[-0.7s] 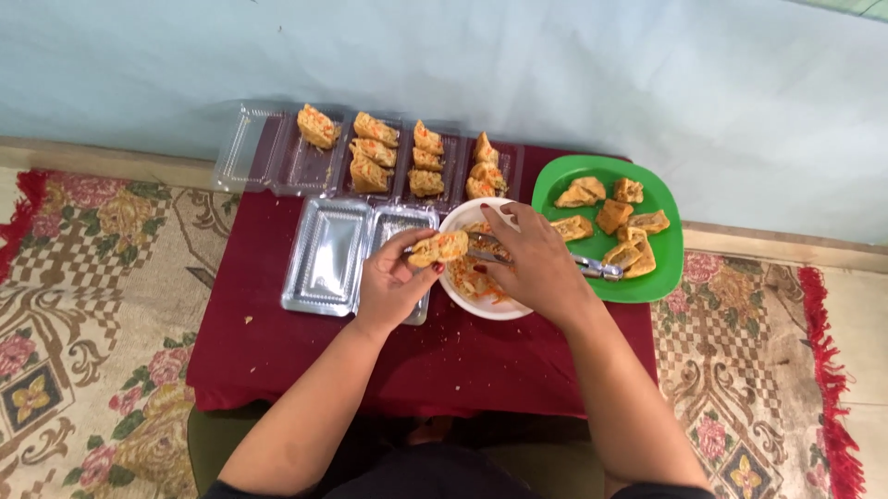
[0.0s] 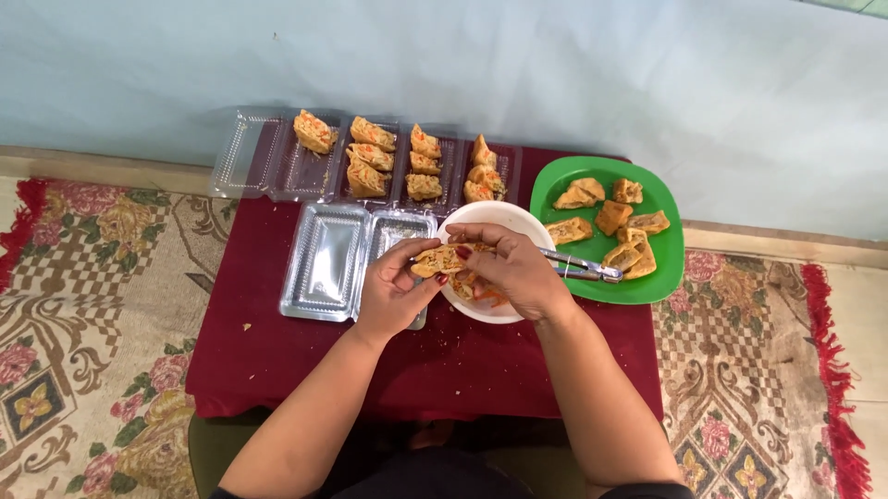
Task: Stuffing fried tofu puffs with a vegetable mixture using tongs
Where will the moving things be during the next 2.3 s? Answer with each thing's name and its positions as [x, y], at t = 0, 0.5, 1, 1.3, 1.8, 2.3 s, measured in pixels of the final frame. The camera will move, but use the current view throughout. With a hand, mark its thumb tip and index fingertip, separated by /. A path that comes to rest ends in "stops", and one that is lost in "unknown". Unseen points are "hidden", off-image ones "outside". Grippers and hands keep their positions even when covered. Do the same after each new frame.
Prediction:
stuffed fried tofu puff: [444, 259] [442, 260] [445, 260] [449, 266] [457, 268] [457, 273]
right hand: [458, 252]/[451, 230] [448, 258]/[450, 244] [447, 264]/[448, 248] [451, 268]/[453, 252] [459, 268]/[460, 249] [470, 269]/[467, 255]

